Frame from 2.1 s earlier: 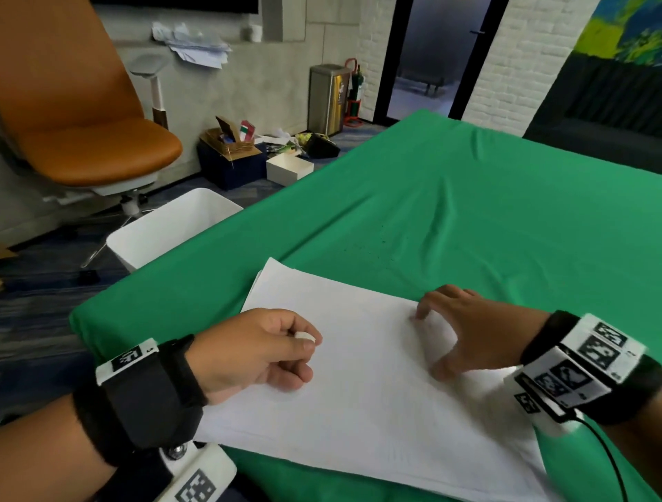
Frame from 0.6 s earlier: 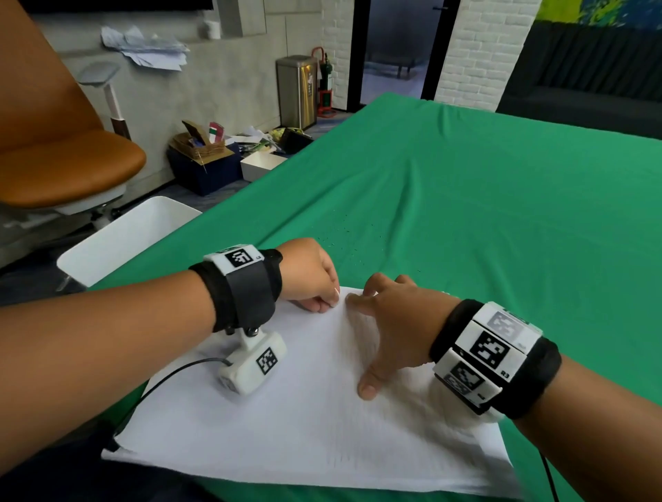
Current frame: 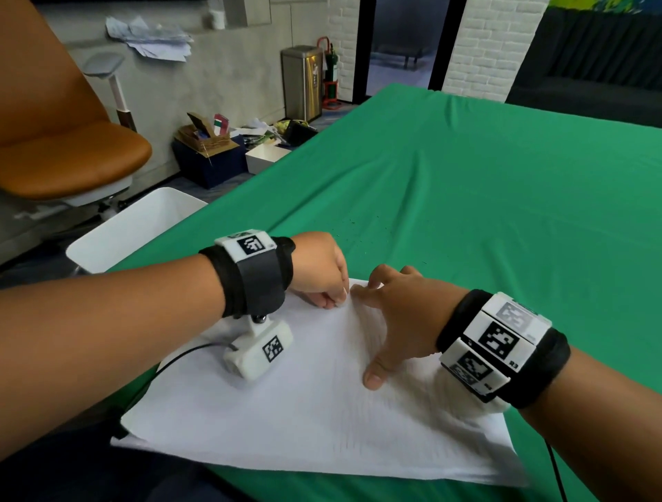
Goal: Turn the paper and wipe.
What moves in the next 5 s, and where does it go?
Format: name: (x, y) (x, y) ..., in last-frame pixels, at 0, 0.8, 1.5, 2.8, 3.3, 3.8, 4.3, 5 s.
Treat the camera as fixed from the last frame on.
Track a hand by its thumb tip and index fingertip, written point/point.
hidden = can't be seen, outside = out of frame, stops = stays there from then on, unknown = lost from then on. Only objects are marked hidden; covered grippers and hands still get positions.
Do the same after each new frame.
small white eraser: (344, 295) (341, 299) (342, 300) (356, 331) (326, 274) (341, 285) (330, 313) (341, 384)
left hand: (343, 300)/(345, 298) (339, 298)/(342, 298) (340, 301)/(340, 302) (358, 329)/(359, 336) (324, 276)/(326, 273) (336, 292)/(344, 293) (327, 318)/(329, 313) (333, 379)/(337, 385)
right hand: (365, 389)/(356, 299) (365, 391)/(355, 301) (366, 391)/(357, 298) (367, 392)/(370, 301) (367, 390)/(358, 294) (366, 389)/(358, 303) (364, 404)/(351, 304) (365, 408)/(350, 303)

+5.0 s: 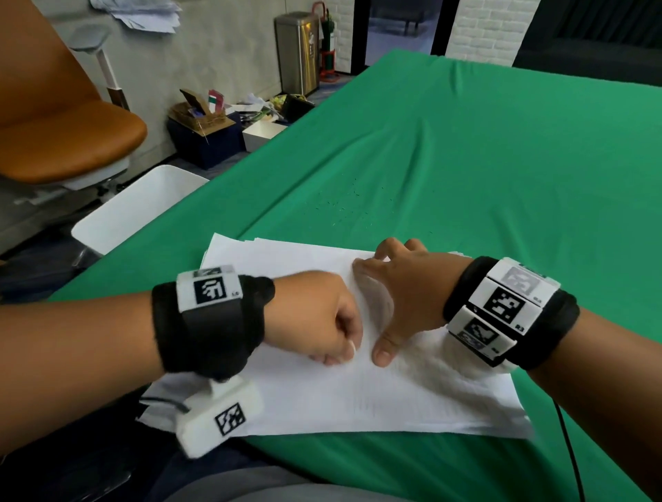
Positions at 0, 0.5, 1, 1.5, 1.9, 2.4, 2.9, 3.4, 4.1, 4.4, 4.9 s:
small white eraser: (352, 349) (352, 341) (346, 314) (353, 295) (351, 226) (328, 223) (332, 255) (346, 270) (349, 269) (354, 238) (339, 228)
left hand: (344, 344)/(348, 350) (349, 340)/(348, 338) (347, 313)/(347, 313) (348, 299)/(348, 298) (348, 229)/(347, 226) (327, 227)/(327, 226) (331, 255)/(329, 255) (346, 269)/(345, 268) (349, 267)/(350, 266) (351, 239)/(353, 238) (340, 225)/(340, 225)
right hand: (376, 371)/(358, 273) (375, 369)/(360, 265) (372, 369)/(357, 267) (372, 372)/(362, 271) (373, 368)/(375, 267) (373, 364)/(379, 271) (373, 365)/(369, 266) stops

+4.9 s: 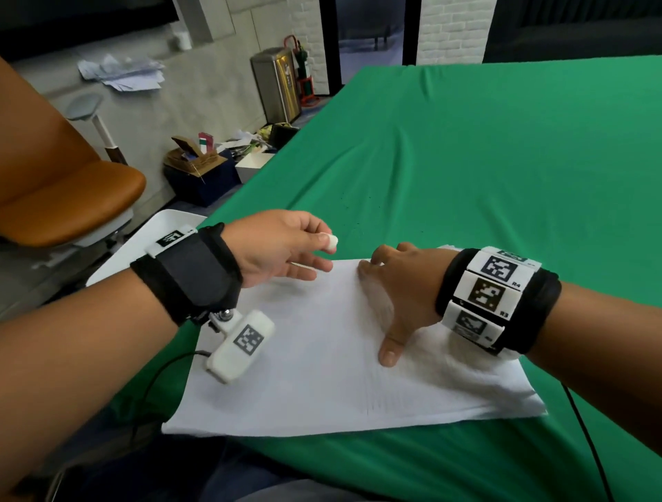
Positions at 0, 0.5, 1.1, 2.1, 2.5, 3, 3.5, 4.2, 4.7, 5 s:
small white eraser: (330, 242) (328, 299) (349, 337) (357, 373) (360, 356) (320, 260) (266, 308) (284, 317) (285, 317) (277, 306)
left hand: (330, 240)/(330, 240) (328, 303)/(328, 296) (346, 337)/(349, 339) (353, 377)/(355, 374) (357, 359)/(358, 356) (318, 260)/(318, 266) (261, 310)/(265, 311) (277, 318)/(282, 322) (279, 318)/(282, 321) (274, 306)/(275, 305)
right hand: (381, 368)/(368, 273) (376, 355)/(371, 269) (390, 385)/(369, 258) (391, 381)/(370, 258) (390, 382)/(369, 259) (390, 383)/(368, 260) (368, 358)/(366, 267) (369, 211)/(361, 209) (346, 241)/(350, 243) (363, 356)/(345, 252)

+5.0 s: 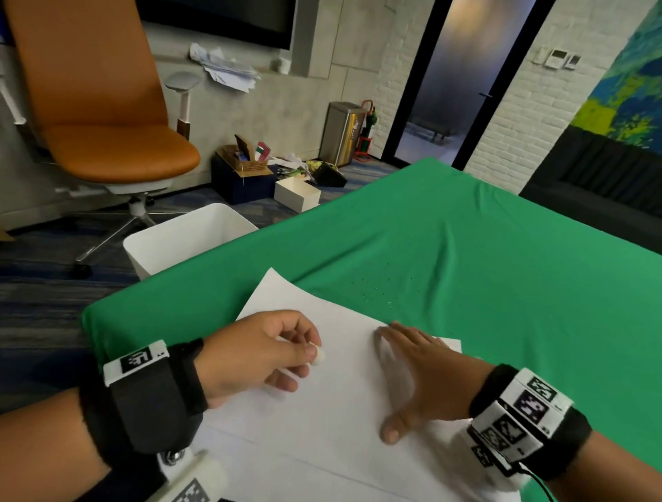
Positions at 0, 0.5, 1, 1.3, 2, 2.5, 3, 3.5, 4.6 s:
small white eraser: (316, 353) (323, 346) (351, 336) (350, 339) (354, 372) (356, 398) (355, 356) (363, 370) (346, 376)
stack of white paper sheets: (352, 406) (344, 427) (343, 430) (349, 428) stops
left hand: (311, 351)/(314, 351) (317, 350)/(325, 341) (367, 328)/(360, 332) (353, 347)/(359, 340) (346, 345)/(360, 347) (356, 399)/(362, 394) (354, 355)/(357, 356) (364, 369)/(365, 366) (346, 372)/(345, 368)
right hand: (381, 442)/(382, 323) (376, 476)/(382, 348) (377, 480)/(371, 354) (377, 480)/(371, 356) (377, 479)/(370, 356) (378, 480)/(373, 354) (378, 479)/(373, 346) (377, 481)/(370, 348) (373, 475)/(373, 344)

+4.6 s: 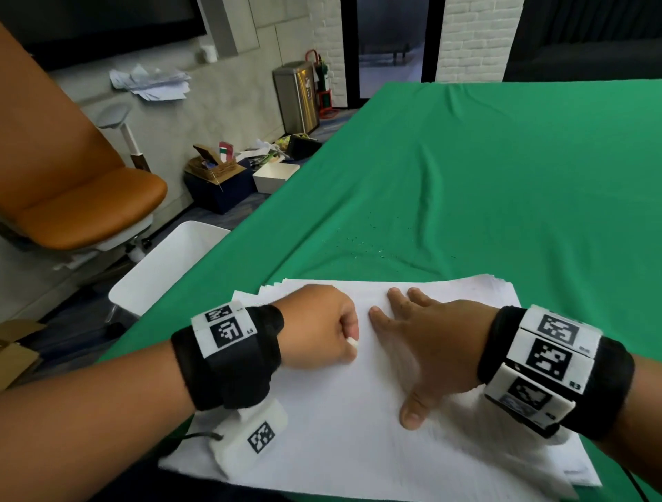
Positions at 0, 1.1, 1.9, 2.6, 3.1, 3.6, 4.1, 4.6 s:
small white eraser: (352, 343) (366, 289) (373, 293) (359, 286) (369, 305) (374, 301) stops
left hand: (350, 340)/(348, 335) (364, 292)/(359, 288) (372, 296)/(370, 297) (358, 283)/(365, 287) (369, 305)/(366, 303) (373, 302)/(372, 299) (378, 307)/(372, 311) (373, 308)/(372, 308)
right hand: (405, 428)/(371, 301) (418, 412)/(402, 313) (430, 416)/(394, 300) stops

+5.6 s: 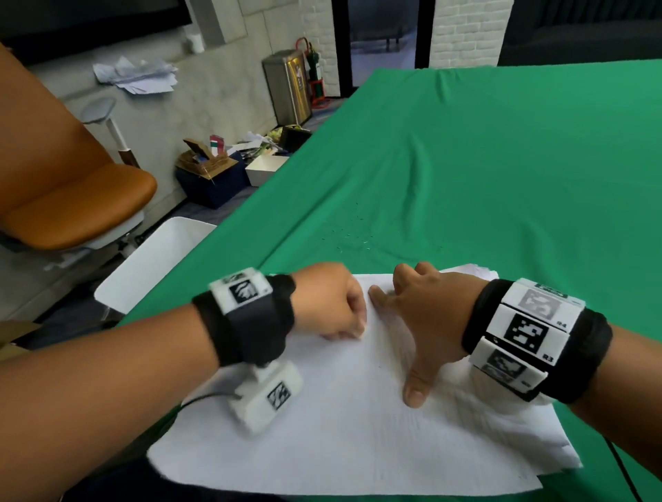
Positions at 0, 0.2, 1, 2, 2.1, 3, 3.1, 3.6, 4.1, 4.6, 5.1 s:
small white eraser: (361, 331) (360, 306) hidden (364, 328) (363, 333) (363, 334) (365, 342) (374, 387) (289, 307) (283, 311) (276, 311)
left hand: (359, 328)/(361, 328) (357, 302)/(356, 306) (360, 293)/(357, 295) (356, 321)/(357, 324) (359, 326)/(360, 327) (361, 334)/(363, 333) (362, 338)/(365, 338) (374, 384)/(377, 384) (290, 310)/(292, 306) (284, 315)/(296, 303) (277, 316)/(293, 303)
right hand: (408, 409)/(374, 287) (407, 410)/(374, 288) (409, 410)/(376, 285) (408, 408)/(377, 287) (407, 409)/(376, 286) (406, 412)/(374, 290) (406, 411)/(374, 290) (406, 409)/(376, 289) (402, 400)/(394, 299) (348, 389)/(354, 391) (362, 268)/(359, 263)

